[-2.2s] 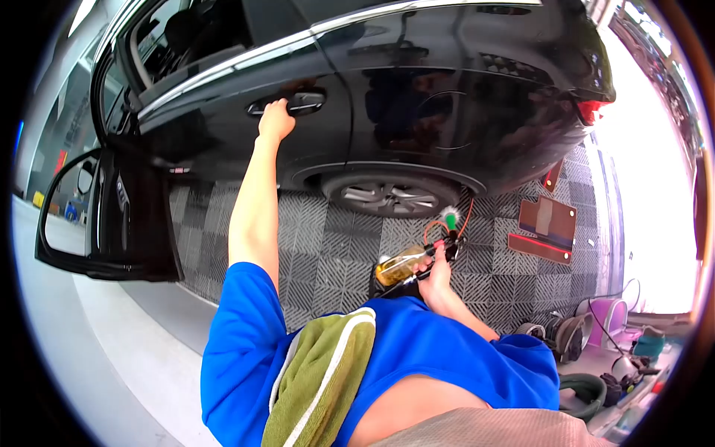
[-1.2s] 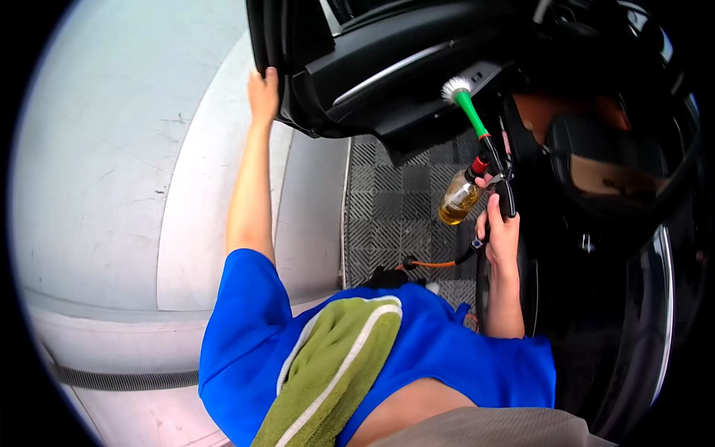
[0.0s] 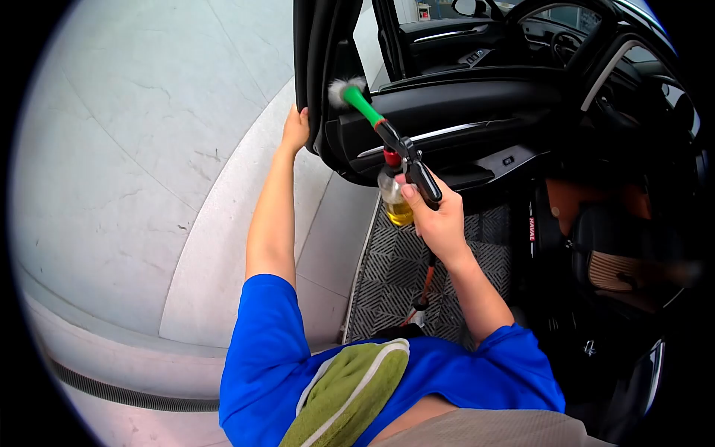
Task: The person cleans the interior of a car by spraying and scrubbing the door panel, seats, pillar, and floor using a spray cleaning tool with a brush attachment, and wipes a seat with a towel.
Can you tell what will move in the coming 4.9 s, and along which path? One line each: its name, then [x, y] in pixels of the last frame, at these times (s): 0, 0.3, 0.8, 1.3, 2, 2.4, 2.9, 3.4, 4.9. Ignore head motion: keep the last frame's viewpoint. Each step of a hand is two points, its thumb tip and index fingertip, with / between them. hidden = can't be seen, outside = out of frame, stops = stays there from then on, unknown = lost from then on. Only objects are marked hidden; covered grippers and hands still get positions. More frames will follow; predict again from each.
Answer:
spray gun with green brush nozzle and bottle: [394, 146] [382, 161] [412, 96] [500, 60] [605, 82] [584, 103] [578, 90] [513, 71] [521, 113]
black rear car door: [441, 110] [444, 107] [456, 105] [439, 111] [449, 119] stops
orange air hose with black ball stopper: [428, 282] [426, 274] [417, 214] [480, 176] [565, 163] [533, 227] [534, 208] [507, 199] [502, 195]
left hand: [305, 107]/[304, 103] [303, 101]/[303, 97] [304, 97]/[303, 93] [299, 118]/[291, 112] [490, 235]/[487, 227] [480, 257]/[475, 249] [489, 245]/[487, 244] [447, 227]/[441, 214] [450, 210]/[445, 198]
right hand: [404, 188]/[403, 172] [390, 188]/[390, 176] [423, 147]/[427, 122] [499, 114]/[506, 102] [603, 103]/[600, 108] [588, 121]/[584, 125] [588, 93]/[584, 103] [540, 71]/[533, 76] [534, 135]/[535, 120]

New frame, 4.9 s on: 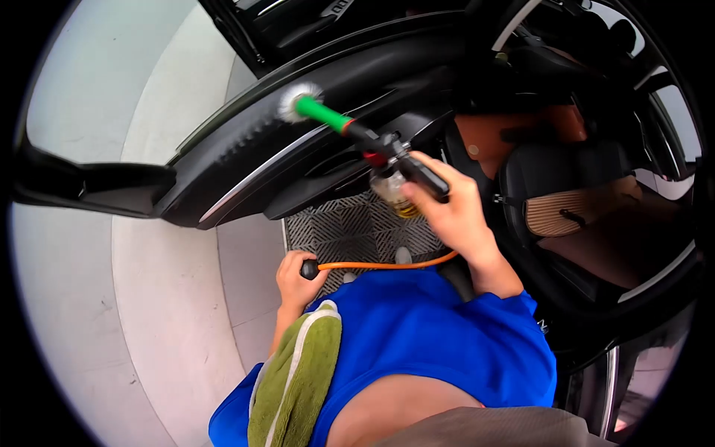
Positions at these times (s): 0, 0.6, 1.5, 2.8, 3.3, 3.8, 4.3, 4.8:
spray gun with green brush nozzle and bottle: [377, 148] [484, 98] [307, 210] [491, 107] [460, 138] [358, 208] [273, 271] [262, 267]
orange air hose with black ball stopper: [374, 266] [413, 270] [344, 290] [451, 248] [439, 274] [333, 337] [331, 352] [315, 355]
left hand: [325, 268]/[313, 259] [356, 273]/[349, 268] [333, 276]/[331, 276] [375, 250]/[371, 253] [365, 270]/[361, 274] [315, 319]/[315, 321] [298, 329]/[300, 333] [294, 332]/[296, 332]
right hand: [403, 188]/[406, 152] [486, 125]/[488, 120] [351, 239]/[333, 215] [502, 130]/[499, 133] [471, 165]/[473, 155] [376, 239]/[378, 225] [303, 292]/[298, 271] [287, 294]/[285, 277]

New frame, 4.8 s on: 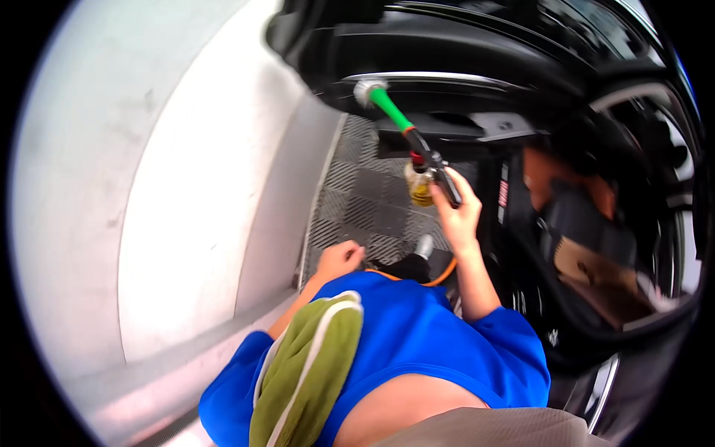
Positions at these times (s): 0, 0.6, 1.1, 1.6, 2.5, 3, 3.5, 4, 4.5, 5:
spray gun with green brush nozzle and bottle: [420, 149] [378, 155] [498, 154] [423, 150] [482, 143] [552, 153] [586, 156] [561, 160] [556, 175] [542, 170]
orange air hose with black ball stopper: [397, 278] [373, 271] [429, 268] [421, 252] [441, 226] [490, 225] [539, 236] [529, 233] [528, 246] [494, 236]
left hand: [360, 251]/[358, 253] [354, 250]/[352, 253] [374, 235]/[371, 241] [403, 233]/[398, 238] [428, 214]/[424, 221] [460, 203]/[454, 209] [486, 200]/[478, 205] [495, 197]/[488, 202] [489, 201]/[483, 207] [474, 211]/[468, 218]
right hand: [432, 188]/[440, 169] [397, 185]/[401, 166] [491, 174]/[502, 167] [436, 175]/[441, 156] [489, 160]/[491, 148] [551, 172]/[557, 165] [582, 172]/[584, 166] [560, 176]/[561, 175] [556, 198]/[556, 191] [545, 197]/[547, 182]

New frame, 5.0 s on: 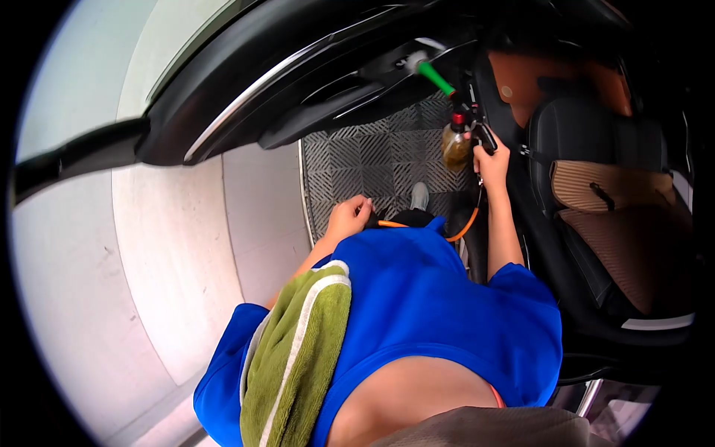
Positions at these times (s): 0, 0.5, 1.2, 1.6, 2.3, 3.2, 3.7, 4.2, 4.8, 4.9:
spray gun with green brush nozzle and bottle: [461, 110] [370, 105] [405, 127] [376, 149] [496, 86] [463, 107] [459, 107] [403, 126] [419, 111] [409, 111]
orange air hose with black ball stopper: [400, 226] [411, 254] [427, 263] [340, 230] [434, 202] [417, 214] [397, 222] [393, 246] [402, 230] [403, 234]
left hand: [370, 202]/[370, 208] [323, 228]/[327, 232] [328, 222]/[332, 227] [328, 245]/[329, 238] [347, 208]/[339, 218] [345, 222]/[339, 229] [330, 238]/[327, 244] [329, 246]/[325, 250] [337, 241]/[334, 246] [339, 240]/[336, 245]
right hand: [476, 146]/[475, 123] [388, 126]/[385, 105] [415, 154]/[416, 133] [398, 169]/[399, 149] [502, 109]/[501, 104] [462, 132]/[465, 122] [450, 130]/[456, 121] [413, 150]/[414, 147] [426, 116]/[428, 107] [417, 121]/[418, 117]

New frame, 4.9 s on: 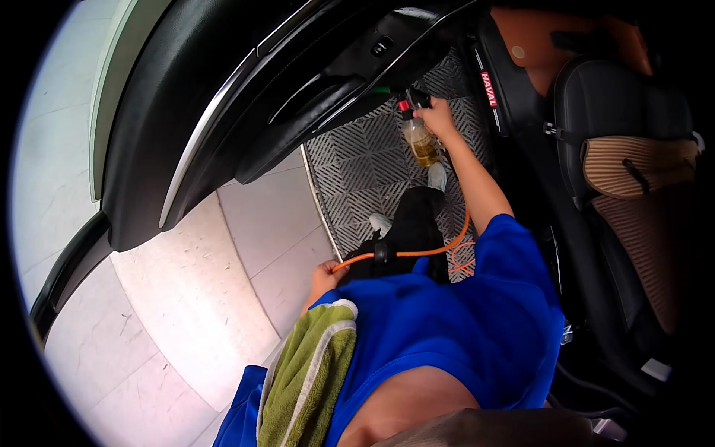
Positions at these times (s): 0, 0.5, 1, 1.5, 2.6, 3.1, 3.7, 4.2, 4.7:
spray gun with green brush nozzle and bottle: [404, 101] [420, 76] [390, 107] [382, 157] [481, 72] [450, 100] [410, 142] [367, 170] [282, 234]
orange air hose with black ball stopper: [416, 254] [406, 243] [405, 260] [397, 288] [419, 224] [402, 246] [365, 282] [351, 304] [295, 314]
left hand: [346, 266]/[344, 271] [342, 272]/[339, 277] [336, 276]/[334, 281] [333, 281]/[331, 284] [348, 259]/[343, 268] [337, 273]/[334, 282] [305, 294]/[303, 294] [296, 304]/[294, 302] [283, 303]/[281, 295]
right hand: [416, 113]/[417, 106] [419, 81]/[422, 72] [412, 116]/[407, 106] [411, 182]/[405, 179] [484, 99]/[483, 95] [456, 119]/[458, 118] [416, 165]/[415, 164] [376, 194]/[375, 195] [295, 262]/[296, 237]

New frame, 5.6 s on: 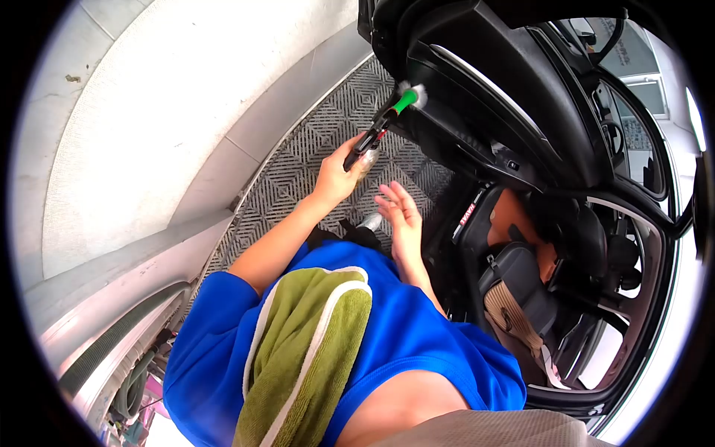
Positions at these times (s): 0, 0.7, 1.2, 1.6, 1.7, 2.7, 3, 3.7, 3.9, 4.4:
spray gun with green brush nozzle and bottle: [379, 127] [373, 61] [352, 129] [446, 196] [477, 212] [580, 271] [623, 275] [634, 265] [642, 274] [634, 279]
orange air hose with black ball stopper: hidden [297, 210] [311, 233] [400, 239] [427, 241] [545, 243] [558, 238] [586, 288] [594, 282] [586, 289]
left hand: [367, 157]/[361, 137] [335, 139]/[337, 121] [321, 161]/[321, 156] [417, 208]/[414, 200] [455, 219]/[449, 216] [539, 241]/[541, 235] [508, 210]/[503, 208] [554, 248]/[563, 239] [562, 247]/[568, 238] [567, 247]/[563, 249]
right hand: [390, 202]/[393, 184] [360, 209]/[360, 189] [373, 217]/[376, 199] [434, 229]/[437, 218] [457, 235]/[462, 226] [572, 276]/[570, 272] [614, 282]/[612, 278] [633, 276]/[631, 277] [638, 285]/[635, 287] [629, 293]/[626, 292]

